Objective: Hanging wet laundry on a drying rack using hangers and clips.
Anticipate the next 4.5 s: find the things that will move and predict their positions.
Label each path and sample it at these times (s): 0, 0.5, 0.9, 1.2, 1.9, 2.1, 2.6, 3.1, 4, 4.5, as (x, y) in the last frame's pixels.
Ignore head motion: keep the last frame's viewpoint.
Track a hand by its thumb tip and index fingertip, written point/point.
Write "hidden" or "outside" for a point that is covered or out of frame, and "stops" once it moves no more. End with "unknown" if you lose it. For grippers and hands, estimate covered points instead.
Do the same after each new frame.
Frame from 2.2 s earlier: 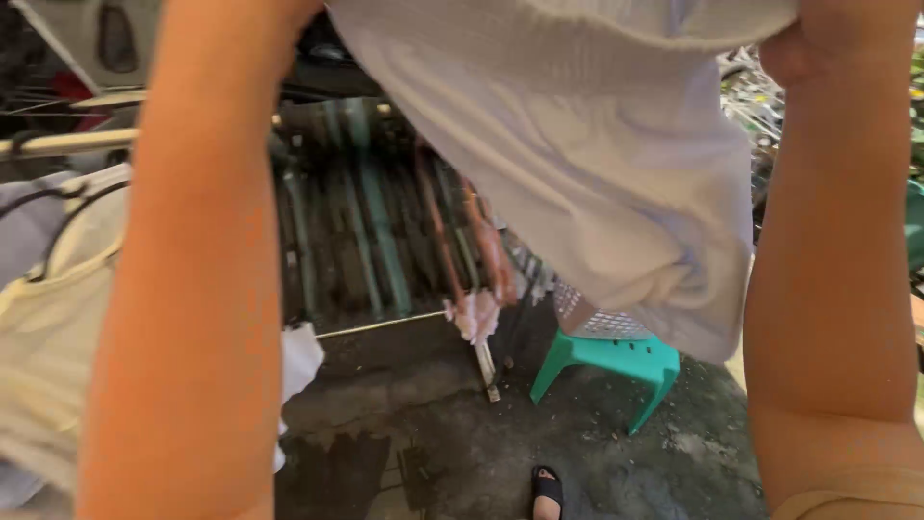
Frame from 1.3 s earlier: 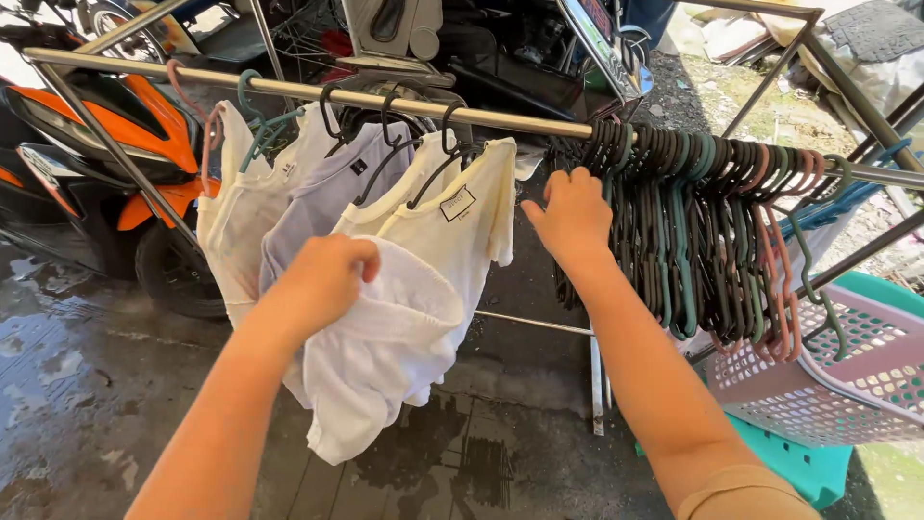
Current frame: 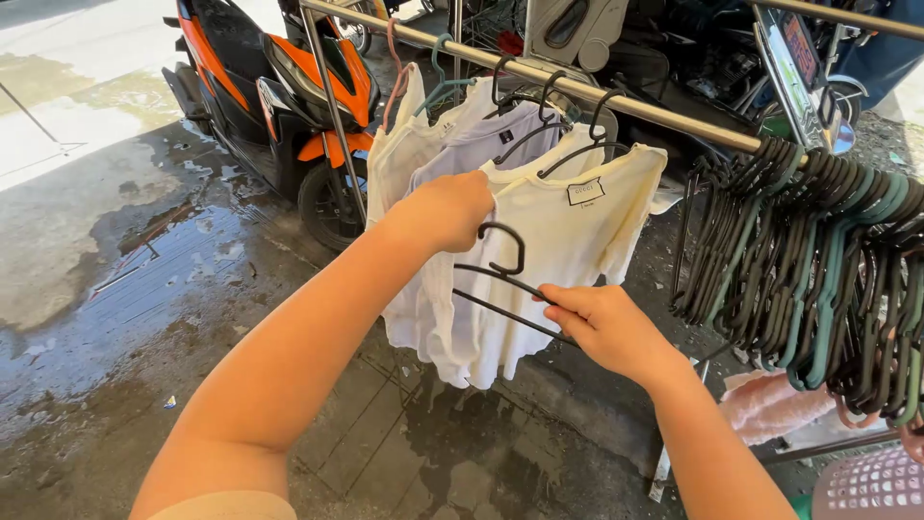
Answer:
white elastic-waist shorts: (430, 303) (399, 334) (362, 331) (385, 341) (410, 343) (388, 300) (293, 229) (355, 182) hidden hidden
black plastic hanger: (513, 289) (534, 222) (409, 235) (345, 268) (379, 247) (336, 192) (295, 104) (362, 53) hidden hidden
left hand: (457, 223)/(472, 215) (481, 207)/(452, 213) (322, 233)/(297, 259) (302, 280)/(279, 295) (284, 237)/(286, 226) (336, 273)/(320, 253) (329, 191)/(316, 160) (335, 126)/(337, 102) (780, 225)/(799, 165) outside
right hand: (551, 312)/(545, 292) (473, 335)/(467, 306) (505, 303)/(512, 285) (502, 283)/(513, 270) (440, 302)/(435, 276) (367, 250)/(360, 208) (304, 149)/(304, 131) (332, 102)/(344, 84) (780, 235)/(813, 178) outside

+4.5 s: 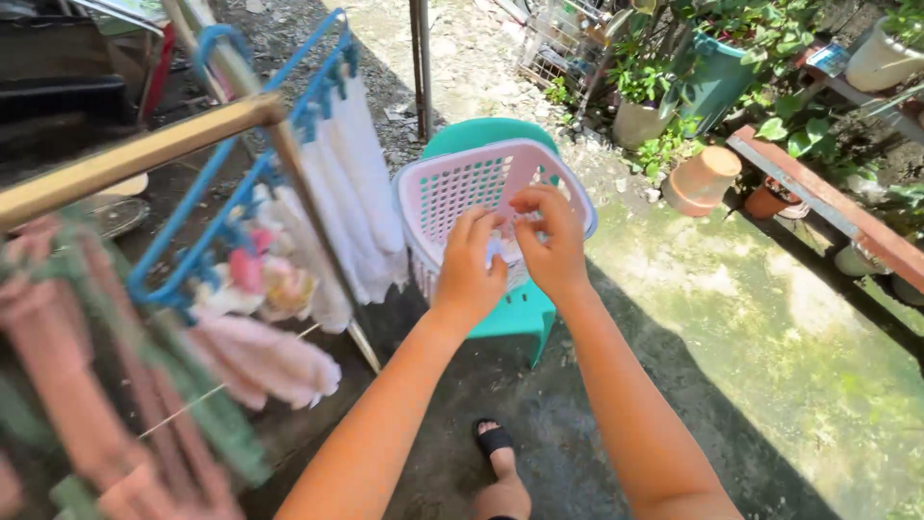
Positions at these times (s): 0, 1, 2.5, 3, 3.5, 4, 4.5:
white elastic-waist shorts: (495, 253) (489, 276) (514, 149) (479, 226) (451, 264) outside hidden
left hand: (496, 257)/(498, 220) (481, 277)/(481, 274) (512, 48)/(511, 30) (327, 23)/(327, 8) (163, 264)/(165, 216) unknown
right hand: (520, 224)/(516, 207) (541, 237)/(543, 238) (549, 148)/(554, 129) (597, 155)/(590, 138) (594, 53)/(577, 27) unknown

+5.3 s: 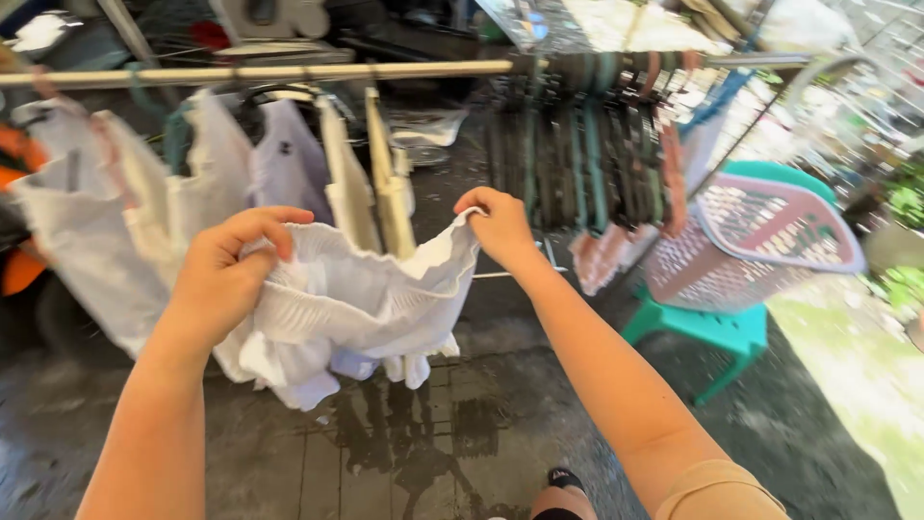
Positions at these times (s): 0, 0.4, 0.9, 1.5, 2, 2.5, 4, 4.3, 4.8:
white elastic-waist shorts: (354, 303) (500, 306) (575, 273) (473, 264) (232, 364) outside outside outside (128, 479)
pink plastic hanger: (673, 166) (673, 166) (681, 143) (818, 168) (412, 223) (108, 364) outside outside outside
left hand: (264, 254)/(272, 243) (490, 228)/(505, 220) (582, 176)/(592, 170) (416, 155)/(431, 146) (104, 298)/(125, 253) (30, 374)/outside outside outside outside
right hand: (474, 210)/(463, 206) (603, 193)/(598, 180) (674, 167)/(682, 170) (906, 239)/(899, 222) (552, 212)/(543, 192) (209, 314)/(194, 302) (78, 448)/outside (145, 380)/(138, 375) (175, 380)/(176, 370)

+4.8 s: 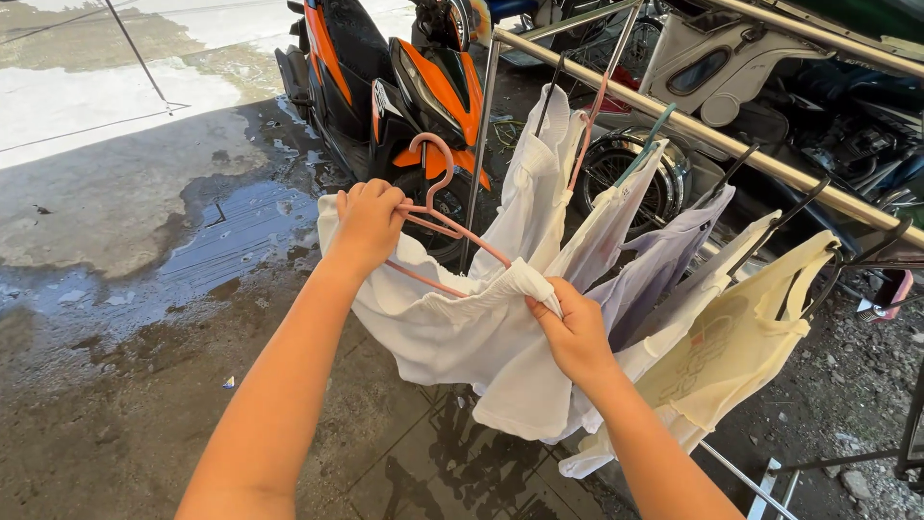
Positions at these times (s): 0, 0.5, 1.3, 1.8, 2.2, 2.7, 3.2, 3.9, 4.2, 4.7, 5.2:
white elastic-waist shorts: (455, 332) (474, 299) (482, 331) (508, 357) (468, 305) (494, 210) (426, 206) stops
pink plastic hanger: (440, 238) (476, 236) (479, 249) (482, 264) (497, 191) (531, 87) hidden hidden hidden hidden hidden
left hand: (406, 207)/(403, 210) (447, 198)/(436, 198) (449, 203)/(439, 199) (457, 233)/(430, 213) (438, 238)/(415, 195) (448, 256)/(439, 217) (579, 247)/(583, 193) outside outside outside outside
right hand: (530, 301)/(529, 294) (544, 290)/(542, 263) (550, 333)/(555, 309) (544, 321)/(532, 320) (506, 217)/(500, 221) (509, 119)/(502, 128) (590, 218)/(604, 184) outside outside outside outside

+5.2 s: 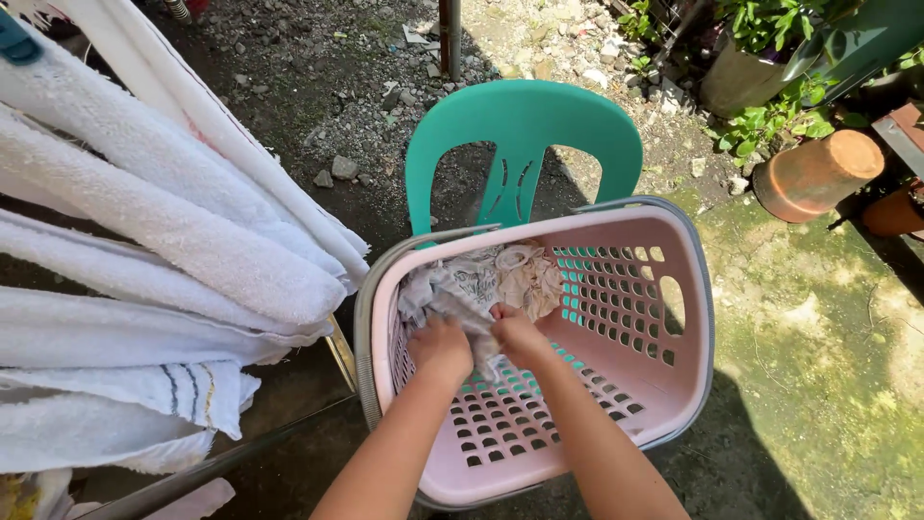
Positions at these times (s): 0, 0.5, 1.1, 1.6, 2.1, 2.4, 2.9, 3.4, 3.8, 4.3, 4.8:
gray striped tank top: (455, 300) (589, 230) (699, 84) (572, 512) hidden hidden hidden hidden hidden hidden hidden
pink laundry basket: (534, 347) (531, 276) stops
left hand: (458, 354)/(452, 338) (500, 261)/(496, 242) (639, 306)/(532, 110) unknown
right hand: (492, 333)/(496, 320) (797, 155)/(830, 105) outside unknown

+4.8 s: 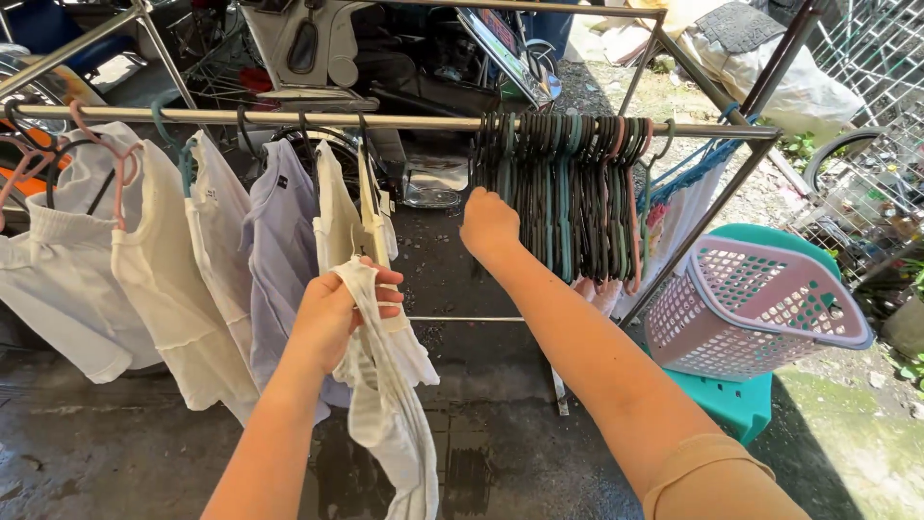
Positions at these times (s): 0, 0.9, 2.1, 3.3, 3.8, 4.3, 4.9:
gray striped tank top: (387, 397) (225, 433) outside outside (387, 462) (460, 419) (446, 308)
black plastic hanger: (479, 181) (342, 282) outside (153, 437) (422, 330) (442, 321) (456, 239)
cream T-shirt on hanger: (383, 246) (383, 246) (383, 246) (383, 246) (383, 246) (360, 301) (342, 272)
off-white top on hanger: (336, 217) (336, 217) (336, 217) (336, 217) (336, 217) (320, 225) (301, 360)
left hand: (363, 263)/(378, 267) (235, 340)/(239, 309) outside (21, 499)/(62, 471) (368, 253)/(377, 242) (354, 249)/(358, 248) (301, 260)/(304, 252)
right hand: (461, 222)/(483, 203) (454, 256)/(434, 240) (283, 412)/(272, 416) (294, 354)/(294, 342) (528, 315)/(532, 307) (528, 328)/(530, 312) (518, 249)/(505, 221)

